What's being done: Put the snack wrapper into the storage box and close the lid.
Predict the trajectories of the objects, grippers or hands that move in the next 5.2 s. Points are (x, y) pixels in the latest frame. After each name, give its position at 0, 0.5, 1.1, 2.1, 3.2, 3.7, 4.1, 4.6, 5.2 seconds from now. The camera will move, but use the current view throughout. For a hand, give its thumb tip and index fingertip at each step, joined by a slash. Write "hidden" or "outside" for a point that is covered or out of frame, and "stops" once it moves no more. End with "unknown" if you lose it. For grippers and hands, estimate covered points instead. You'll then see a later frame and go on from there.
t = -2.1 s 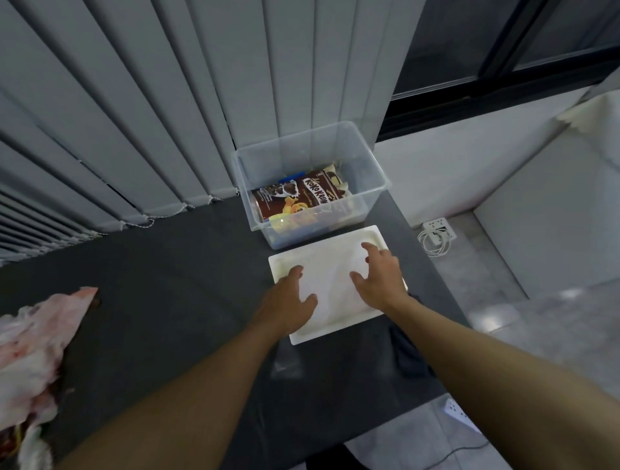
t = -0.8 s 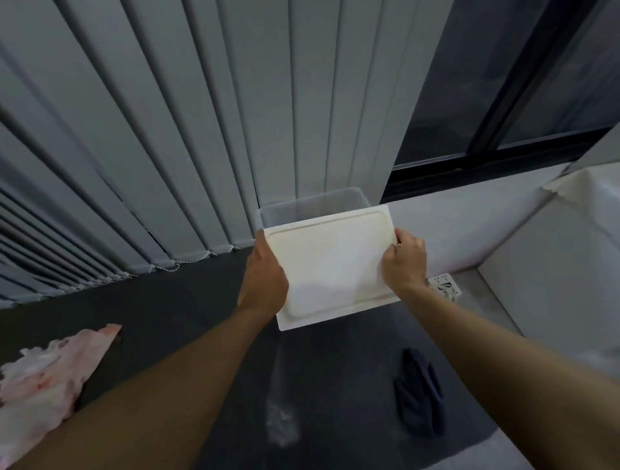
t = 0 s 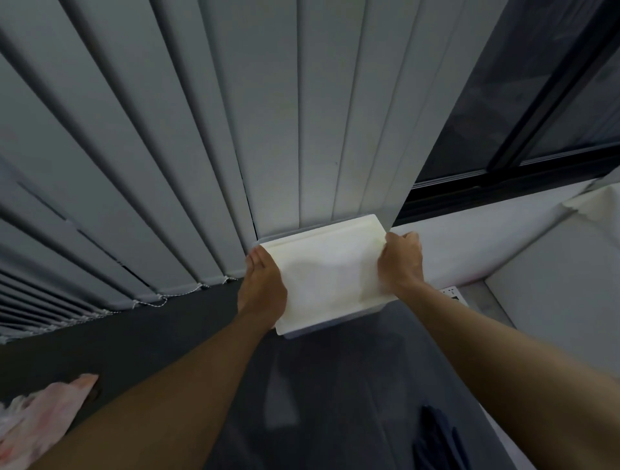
left hand: (263, 279)/(254, 247) (264, 265)/(258, 248) (265, 267)/(252, 234) (306, 266)/(271, 236) (297, 265)/(278, 236) (316, 269)/(299, 236) (315, 264)/(300, 233) (317, 265)/(303, 235) (310, 271)/(298, 242)
right hand: (393, 246)/(389, 246) (389, 238)/(385, 239) (342, 244)/(366, 220) (344, 246)/(367, 228) (337, 253)/(357, 227) (327, 253)/(343, 227) (328, 252)/(346, 227) (328, 255)/(344, 227) (329, 262)/(339, 235)

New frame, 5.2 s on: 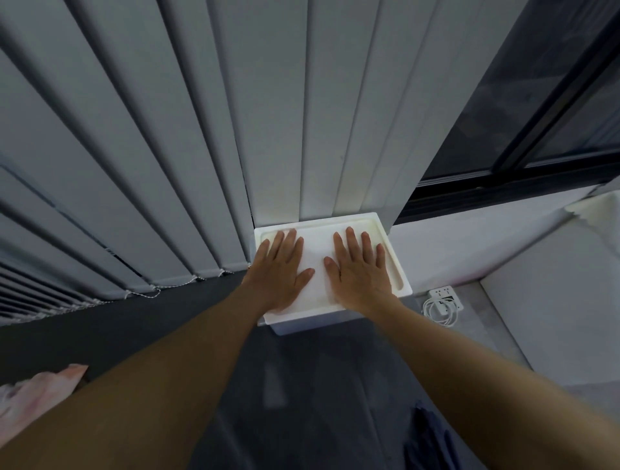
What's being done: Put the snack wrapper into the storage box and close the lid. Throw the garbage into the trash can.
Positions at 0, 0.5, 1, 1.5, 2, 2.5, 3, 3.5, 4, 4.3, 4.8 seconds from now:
white plastic box lid: (326, 265) (332, 248) (332, 248) (332, 248) (332, 248) hidden hidden hidden hidden hidden hidden
crumpled pink and white tissues: (34, 395) (34, 395) (34, 395) (34, 395) (34, 395) (45, 429) (70, 407) (21, 439) (12, 458) outside outside
left hand: (309, 268)/(297, 237) (249, 268)/(238, 235) (63, 377)/(49, 335) outside outside outside outside outside outside outside outside
right hand: (328, 260)/(339, 232) (287, 258)/(301, 232) (121, 334)/(148, 295) outside outside outside (20, 459)/(1, 416) outside outside outside outside

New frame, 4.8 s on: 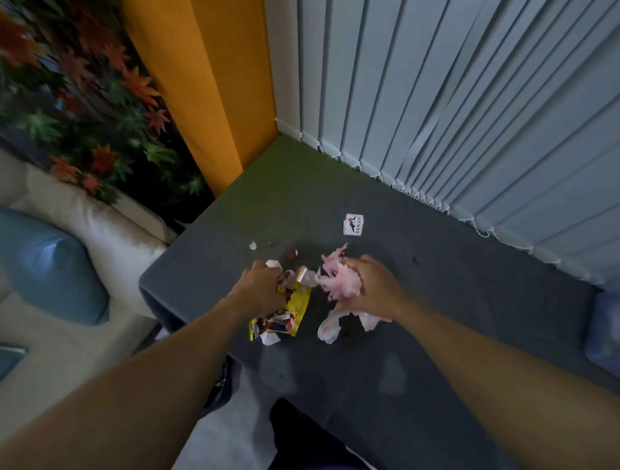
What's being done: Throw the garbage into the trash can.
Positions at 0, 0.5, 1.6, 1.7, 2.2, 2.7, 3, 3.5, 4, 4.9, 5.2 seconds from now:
crumpled pink and white tissues: (341, 281) (339, 289) (342, 246) (342, 244) (309, 239) (166, 295) (141, 336) (166, 355) (196, 371) (190, 381) (190, 381)
yellow snack wrapper: (288, 308) (285, 308) (289, 262) (286, 261) (234, 277) (88, 345) (70, 369) (122, 381) (161, 383) (148, 402) (148, 402)
left hand: (280, 295)/(277, 289) (277, 295)/(273, 289) (280, 251)/(277, 246) (277, 251)/(274, 246) (225, 264)/(223, 258) (75, 336)/(78, 324) (60, 362)/(55, 355) (106, 383)/(107, 376) (156, 388)/(147, 387) (103, 390)/(98, 377) (57, 379)/(51, 361)
right hand: (335, 306)/(340, 262) (340, 301)/(339, 268) (349, 246)/(346, 241) (349, 244)/(345, 238) (317, 246)/(310, 237) (155, 306)/(152, 295) (120, 348)/(126, 334) (154, 360)/(156, 349) (187, 377)/(187, 366) (134, 373)/(139, 343) (97, 360)/(109, 324)

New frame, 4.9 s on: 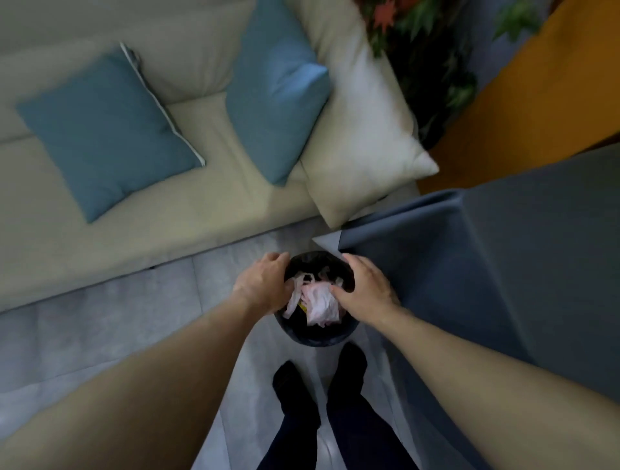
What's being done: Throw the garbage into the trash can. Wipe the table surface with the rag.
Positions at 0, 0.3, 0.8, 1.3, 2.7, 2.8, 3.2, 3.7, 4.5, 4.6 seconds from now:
left hand: (293, 277)/(287, 254) (305, 251)/(298, 219) (442, 206)/(416, 133) outside outside outside unknown
right hand: (331, 284)/(345, 251) (355, 262)/(374, 222) (515, 236)/(529, 175) outside unknown

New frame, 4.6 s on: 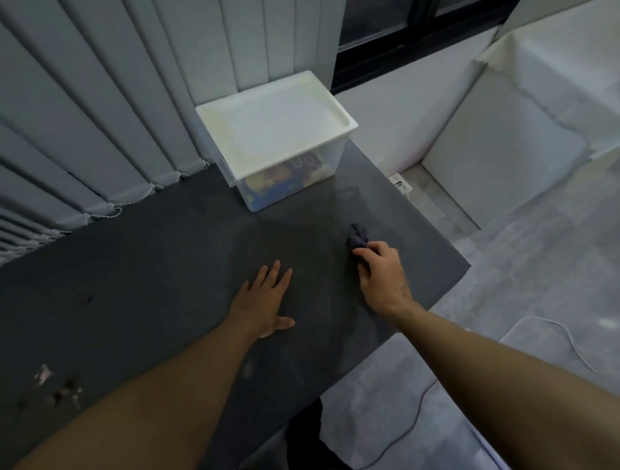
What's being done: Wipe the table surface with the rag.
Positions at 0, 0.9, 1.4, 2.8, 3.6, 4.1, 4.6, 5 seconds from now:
dark blue rag: (359, 246) (201, 320) (196, 353) (225, 313) stops
left hand: (295, 320)/(288, 265) (176, 403)/(150, 346) (157, 405)/(127, 350) outside outside outside outside outside
right hand: (361, 263)/(355, 250) (198, 349)/(192, 331) (197, 347)/(192, 345) outside outside outside outside outside

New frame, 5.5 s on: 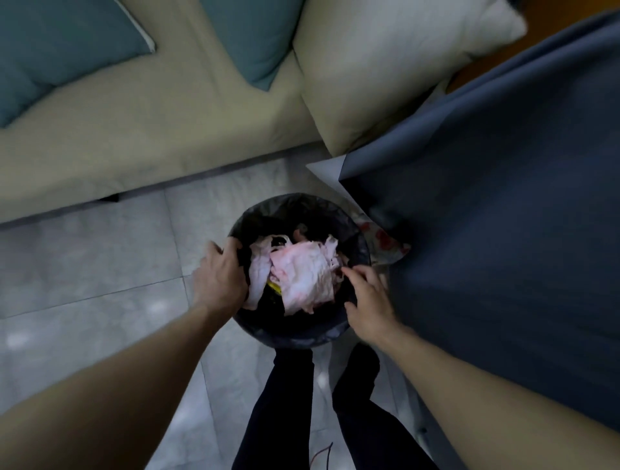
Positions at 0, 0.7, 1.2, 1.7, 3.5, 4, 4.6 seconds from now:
crumpled pink and white tissues: (304, 274) (312, 311) (352, 390) (406, 453) (484, 431) (492, 423) (487, 411)
yellow snack wrapper: (274, 288) (277, 414) outside outside outside outside outside
black trash can: (297, 270) (294, 289) (324, 350) (363, 402) (416, 391) (431, 382) (431, 384)
left hand: (238, 268)/(236, 250) (98, 416)/(83, 310) outside/(128, 438) outside outside outside/(496, 462) outside/(518, 449)
right hand: (349, 301)/(344, 266) (401, 377)/(407, 292) outside unknown

